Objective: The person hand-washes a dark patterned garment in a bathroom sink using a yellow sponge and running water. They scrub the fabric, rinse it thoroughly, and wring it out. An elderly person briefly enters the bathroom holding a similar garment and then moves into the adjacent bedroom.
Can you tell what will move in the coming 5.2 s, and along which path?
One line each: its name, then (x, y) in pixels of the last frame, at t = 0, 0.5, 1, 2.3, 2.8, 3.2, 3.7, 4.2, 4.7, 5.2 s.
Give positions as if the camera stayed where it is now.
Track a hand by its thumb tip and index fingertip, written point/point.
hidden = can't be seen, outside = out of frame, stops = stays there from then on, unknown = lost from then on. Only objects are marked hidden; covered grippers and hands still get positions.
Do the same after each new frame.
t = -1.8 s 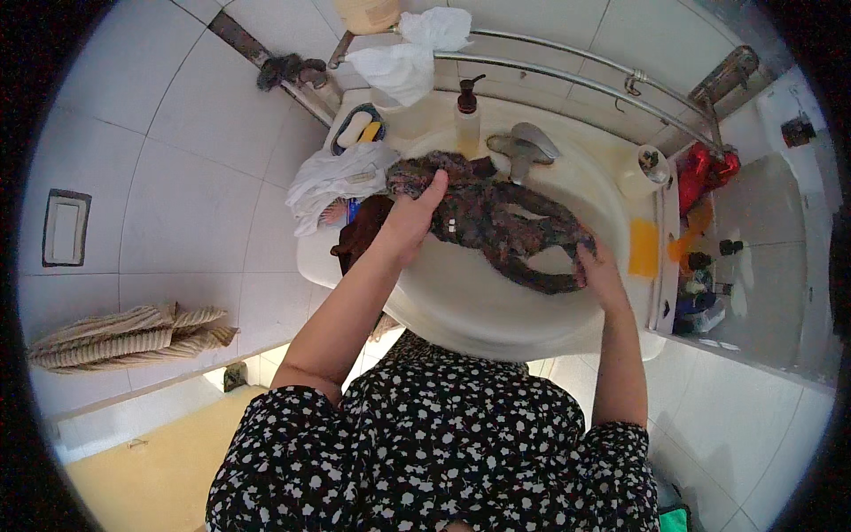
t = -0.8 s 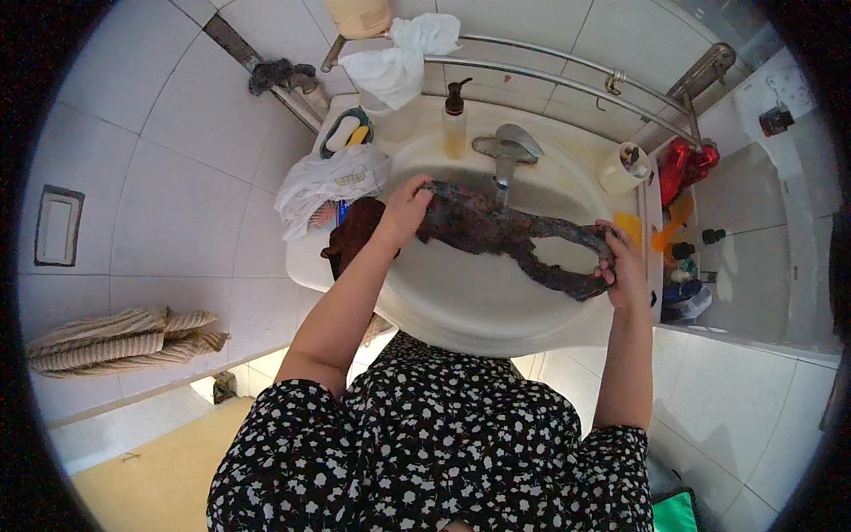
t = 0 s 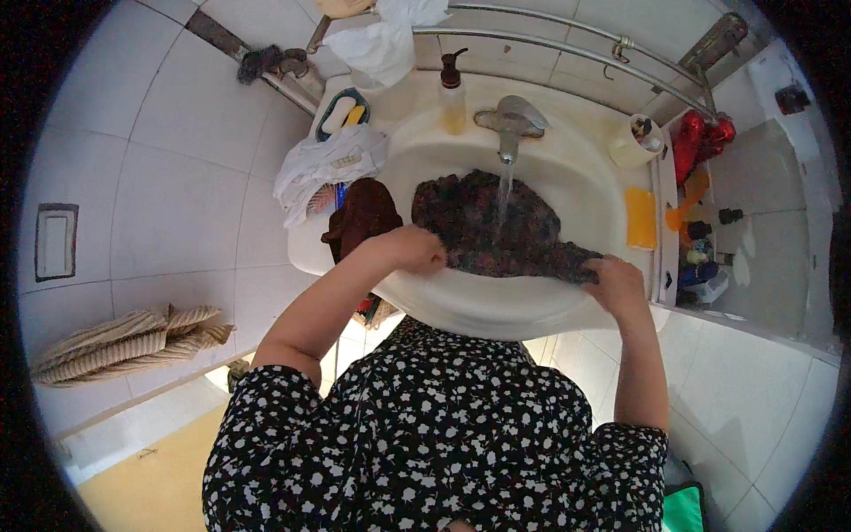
dark patterned garment: (495, 229) (526, 242) (521, 180) (516, 223) (498, 213) (511, 216) (504, 212) (490, 209) (486, 215) (466, 221)
yellow-orange soap bar / sponge: (641, 218) (641, 218) (641, 218) hidden (640, 212) (631, 205) (504, 196) (478, 219) (442, 231) (460, 218)
left hand: (440, 259)/(444, 256) (513, 222)/(524, 208) (455, 123)/(458, 98) (412, 160)/(426, 134) (458, 194)/(473, 202) (492, 212)/(492, 203) (491, 197)/(509, 201) (459, 205)/(478, 211) (419, 233)/(428, 234) (428, 290)/(425, 288)
right hand: (591, 284)/(591, 259) (618, 292)/(622, 270) (662, 225)/(662, 205) (605, 213)/(603, 210) (627, 224)/(647, 207) (614, 214)/(642, 194) (498, 213)/(516, 188) (473, 225)/(482, 199) (445, 243)/(446, 216) (461, 232)/(460, 203)

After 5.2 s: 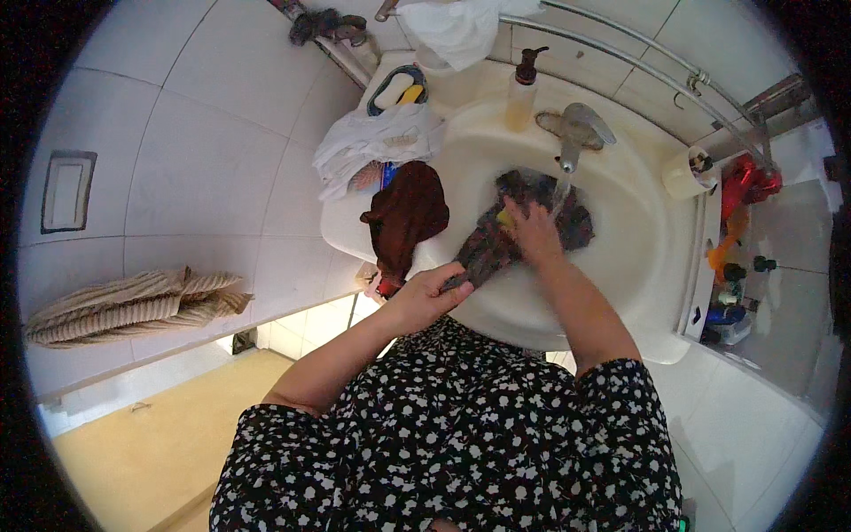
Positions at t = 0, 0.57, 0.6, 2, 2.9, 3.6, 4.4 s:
dark patterned garment: (519, 223) (518, 226) (521, 223) (530, 238) (486, 212) (537, 212) (526, 222)
yellow-orange soap bar / sponge: (507, 217) (496, 220) (484, 228) (681, 240) stops
left hand: (470, 288)/(466, 284) (453, 287)/(448, 285) (452, 288)/(448, 283) (482, 265)/(483, 265) (410, 141)/(448, 138) (536, 197)/(555, 202) (547, 217)/(559, 223)
right hand: (503, 230)/(505, 201) (487, 233)/(493, 208) (478, 241)/(482, 214) (637, 217)/(658, 189) (562, 250)/(562, 222) (518, 223)/(525, 208) (546, 217)/(558, 217)

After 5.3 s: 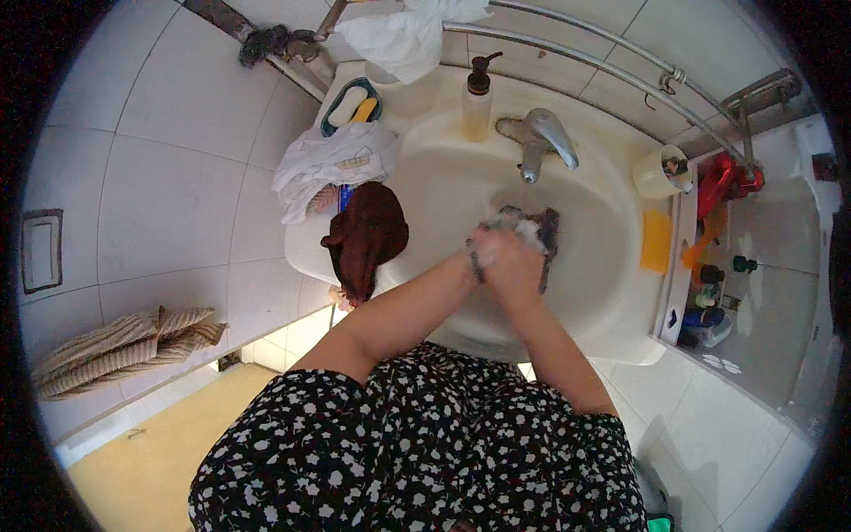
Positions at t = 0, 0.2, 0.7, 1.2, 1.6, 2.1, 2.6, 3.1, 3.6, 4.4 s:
dark patterned garment: (524, 237) (520, 253) (515, 241) (518, 232) (505, 238) (511, 243) (512, 228) (506, 228) (519, 214) (518, 223)
left hand: (501, 213)/(518, 221) (518, 228)/(509, 226) (489, 242)/(490, 222) (507, 219)/(493, 195) (489, 232)/(490, 215) (495, 262)/(497, 226) (505, 220)/(501, 201) (490, 262)/(502, 219) (518, 198)/(510, 183) (515, 201)/(504, 183)
right hand: (481, 243)/(489, 247) (537, 217)/(545, 210) (524, 237)/(526, 223) (532, 232)/(551, 202) (519, 230)/(525, 220) (526, 240)/(534, 214) (520, 224)/(527, 212) (504, 264)/(513, 229) (534, 194)/(537, 196) (528, 200)/(539, 197)

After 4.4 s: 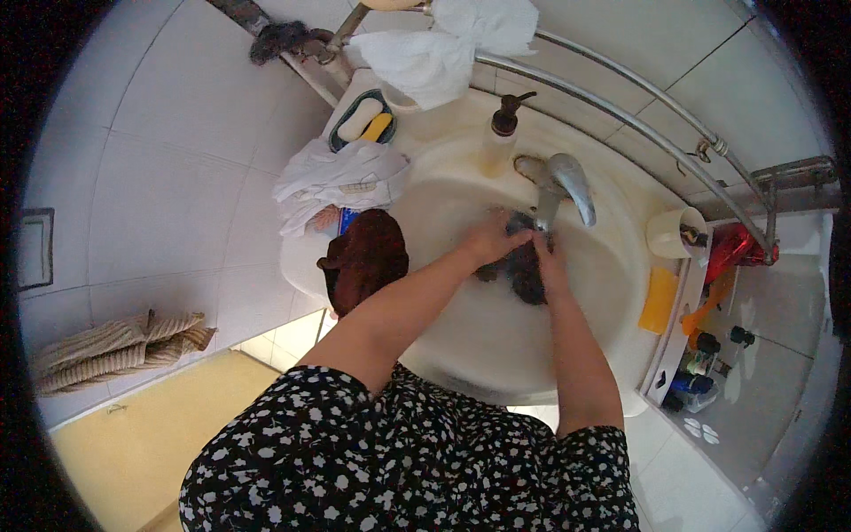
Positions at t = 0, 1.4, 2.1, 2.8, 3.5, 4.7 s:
dark patterned garment: (521, 259) (496, 279) (485, 293) (420, 297) (421, 280) (509, 275)
left hand: (522, 237)/(512, 217) (489, 288)/(492, 266) (471, 306)/(473, 288) (392, 269)/(418, 259) (382, 221)/(412, 228) (518, 222)/(524, 225)
right hand: (535, 238)/(546, 233) (493, 313)/(512, 276) (524, 253)/(514, 244) (511, 246)/(511, 231) (531, 252)/(530, 239) (580, 224)/(564, 218)

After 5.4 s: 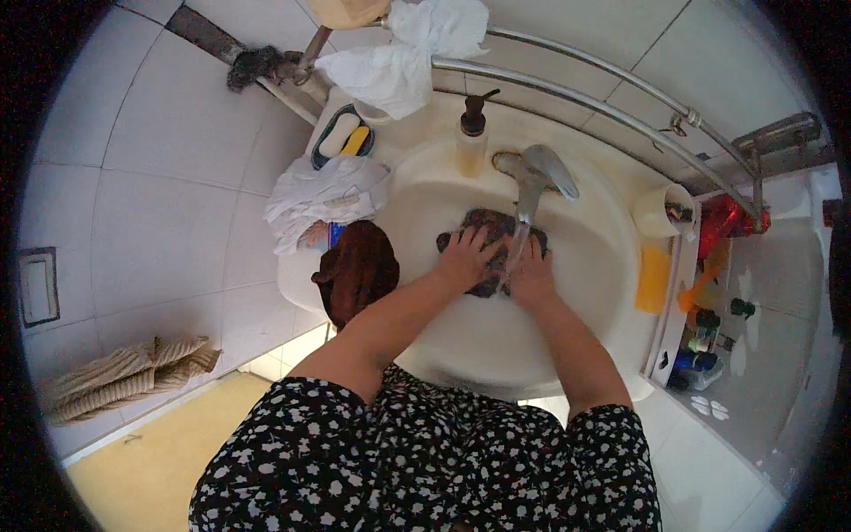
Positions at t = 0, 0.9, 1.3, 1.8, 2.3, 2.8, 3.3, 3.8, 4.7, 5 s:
dark patterned garment: (492, 247) (493, 268) (498, 261) (497, 257) (501, 274) (487, 255) (504, 297) (485, 264) (655, 182) (474, 211)
left hand: (492, 272)/(495, 244) (495, 246)/(496, 228) (491, 218)/(484, 219) (447, 210)/(465, 211) (522, 254)/(519, 211) (470, 208)/(484, 179) (488, 319)/(497, 281) (441, 281)/(438, 249) unknown
right hand: (501, 271)/(511, 237) (507, 252)/(516, 236) (531, 271)/(547, 232) (599, 257)/(604, 240) (567, 232)/(569, 201) (515, 279)/(518, 251) (530, 306)/(530, 295) (555, 286)/(561, 259) (502, 287)/(529, 221) (551, 262)/(551, 233)

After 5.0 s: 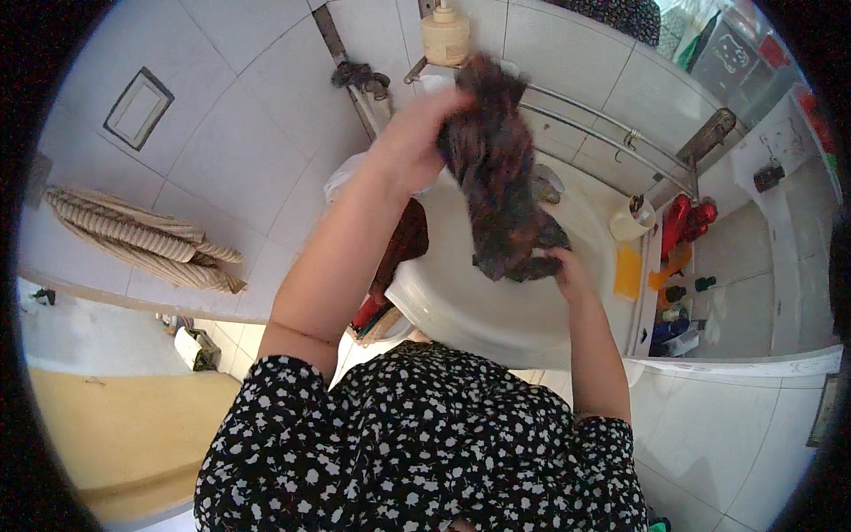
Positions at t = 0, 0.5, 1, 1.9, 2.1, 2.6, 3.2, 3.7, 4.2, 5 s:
dark patterned garment: (499, 180) (505, 262) (535, 262) (510, 259) (510, 258) (503, 274) (502, 277) (505, 271) (501, 278) (494, 290)
left hand: (475, 97)/(498, 100) (503, 223)/(526, 242) (509, 243)/(507, 239) (501, 255)/(503, 246) (496, 263)/(502, 246) (497, 255)/(497, 245) (494, 271)/(496, 254) (496, 255)/(494, 241) (497, 253)/(501, 243) (477, 309)/(476, 295)
right hand: (546, 247)/(546, 232) (476, 284)/(494, 256) (557, 259)/(569, 252) (517, 255)/(528, 247) (530, 262)/(544, 246) (508, 260)/(515, 257) (510, 278)/(517, 262) (525, 264)/(537, 249) (510, 264)/(519, 255) (518, 272)/(520, 264)

